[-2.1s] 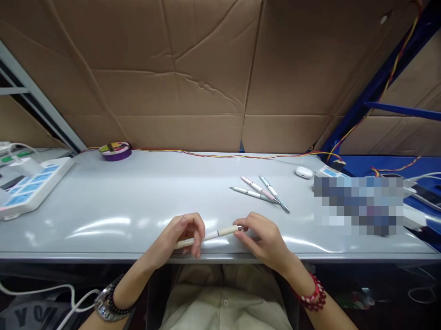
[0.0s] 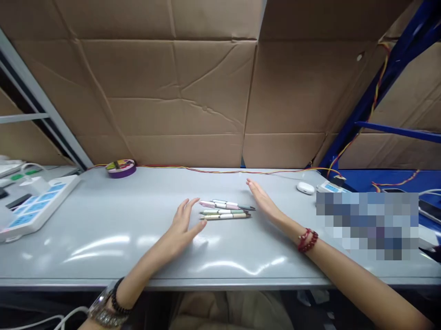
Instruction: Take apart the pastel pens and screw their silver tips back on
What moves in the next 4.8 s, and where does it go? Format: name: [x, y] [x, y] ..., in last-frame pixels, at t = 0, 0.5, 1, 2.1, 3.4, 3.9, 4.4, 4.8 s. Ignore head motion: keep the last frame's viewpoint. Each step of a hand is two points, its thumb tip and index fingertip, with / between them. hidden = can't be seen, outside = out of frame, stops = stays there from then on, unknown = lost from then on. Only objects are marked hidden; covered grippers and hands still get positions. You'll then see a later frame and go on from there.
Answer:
cream pen: [226, 217] [225, 215] [219, 208] [217, 217] [217, 217] [217, 217] [217, 214] [220, 210]
pastel pink pen: [222, 205] [224, 205] [222, 201] [223, 203] [212, 203] [220, 209] [216, 206] [216, 206]
pastel blue pen: [231, 204] [225, 200] [223, 199] [224, 200] [217, 198] stops
left hand: [204, 220]/[198, 200] [227, 224]/[222, 198] [218, 211]/[218, 202] [214, 200]/[215, 201] [192, 177]/[206, 187] [216, 204]/[216, 202] [220, 209]/[220, 210] [226, 211]/[226, 204]
right hand: [249, 184]/[244, 178] [234, 191]/[227, 184] [236, 204]/[230, 192] [242, 198]/[239, 199] [229, 206]/[226, 210] [238, 202]/[233, 197] [233, 214]/[233, 213] [236, 195]/[243, 207]

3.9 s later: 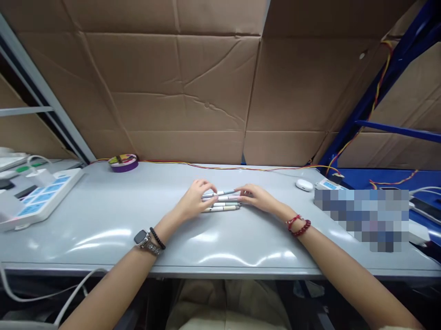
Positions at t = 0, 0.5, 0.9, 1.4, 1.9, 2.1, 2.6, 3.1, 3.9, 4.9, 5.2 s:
cream pen: [219, 209] [219, 205] [223, 200] [220, 200] [219, 201] [220, 201] [219, 203] [218, 204] [221, 201] [218, 205] [221, 210]
left hand: [218, 197]/[217, 195] [221, 202]/[221, 203] [227, 204]/[227, 197] [224, 198]/[224, 203] [226, 207]/[226, 205] [225, 206]/[223, 205] [223, 205]/[221, 202] [222, 205]/[219, 204] [225, 201]/[221, 208] [223, 206]/[222, 206] [223, 204]/[224, 201]
right hand: [239, 196]/[234, 191] [234, 207]/[233, 207] [237, 188]/[243, 201] [237, 191]/[243, 205] [234, 197]/[240, 212] [233, 201]/[239, 210] [232, 198]/[237, 209] [234, 201]/[235, 204] [239, 201]/[252, 209] [240, 199]/[237, 199] [238, 198]/[237, 200]

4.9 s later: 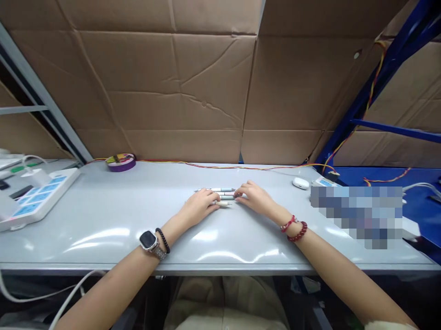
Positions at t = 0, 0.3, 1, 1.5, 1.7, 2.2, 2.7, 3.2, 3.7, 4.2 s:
left hand: [220, 205]/[219, 205] [220, 202]/[221, 199] [219, 195]/[220, 197] [219, 197]/[220, 198] [220, 197]/[220, 196] [219, 196]/[217, 197] [219, 197]/[218, 199] [220, 199]/[219, 196] [220, 197]/[220, 196] [220, 198]/[227, 189]
right hand: [237, 198]/[234, 198] [235, 196]/[234, 198] [234, 189]/[240, 200] [233, 189]/[239, 196] [234, 188]/[236, 191] [233, 192]/[236, 191] [233, 193]/[237, 192] [232, 194]/[231, 188] stops

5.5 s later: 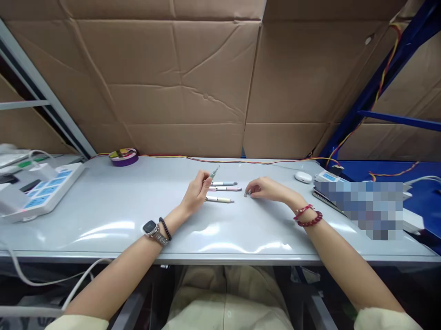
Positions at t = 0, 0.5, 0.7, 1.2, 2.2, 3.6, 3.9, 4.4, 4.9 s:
pastel green pen: [209, 181] [209, 185] [208, 192] [188, 196] stops
left hand: [210, 177]/[212, 181] [220, 186]/[218, 187] [219, 192]/[218, 190] [216, 187]/[219, 187] [222, 191]/[217, 191] [222, 193]/[219, 190] [222, 190]/[218, 189] [226, 192]/[230, 181] [223, 192]/[231, 185]
right hand: [250, 196]/[247, 195] [254, 195]/[246, 193] [246, 183]/[245, 185] [237, 187]/[234, 188] [233, 185]/[231, 184] [234, 191]/[231, 186] [233, 189]/[229, 187] [233, 189]/[233, 186] [233, 188]/[235, 185]

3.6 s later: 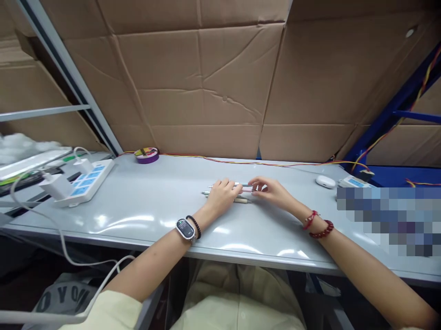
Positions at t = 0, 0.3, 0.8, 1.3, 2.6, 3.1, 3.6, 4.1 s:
pastel pink pen: [236, 189] [236, 187] [239, 188] [240, 187] [218, 187] stops
silver pen tip: hidden hidden [251, 186] [254, 186] [255, 195] stops
left hand: [238, 193]/[236, 190] [239, 190]/[235, 189] [244, 192]/[248, 181] [242, 191]/[249, 185] [229, 189]/[229, 186] [231, 183]/[231, 177] [230, 179]/[228, 176] [238, 186]/[231, 186]
right hand: [252, 191]/[249, 187] [251, 189]/[247, 187] [252, 189]/[252, 186] [253, 187]/[254, 185] [263, 195]/[267, 198] [266, 190]/[262, 191] [265, 172]/[263, 186] [264, 172]/[272, 191]

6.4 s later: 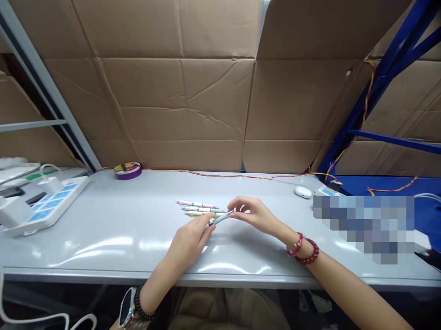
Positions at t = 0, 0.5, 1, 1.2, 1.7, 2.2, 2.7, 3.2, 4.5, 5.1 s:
silver pen tip: [231, 213] [228, 215] [228, 214] [228, 216] [230, 218] [230, 223] [236, 215] [237, 222] hidden [243, 219]
left hand: [212, 226]/[218, 218] [213, 229]/[224, 218] [214, 227]/[224, 217] [214, 229]/[225, 219] [214, 230]/[225, 220] [216, 232]/[227, 223] [215, 229]/[223, 221] [217, 229]/[223, 221] [206, 220]/[213, 214] [211, 235]/[217, 234]
right hand: [230, 214]/[228, 212] [229, 215]/[227, 217] [230, 214]/[228, 216] [230, 217]/[227, 219] [232, 219]/[229, 219] [230, 227]/[229, 225] [237, 214]/[247, 222] [237, 221]/[248, 224] [230, 221]/[228, 222] [249, 203]/[245, 200]

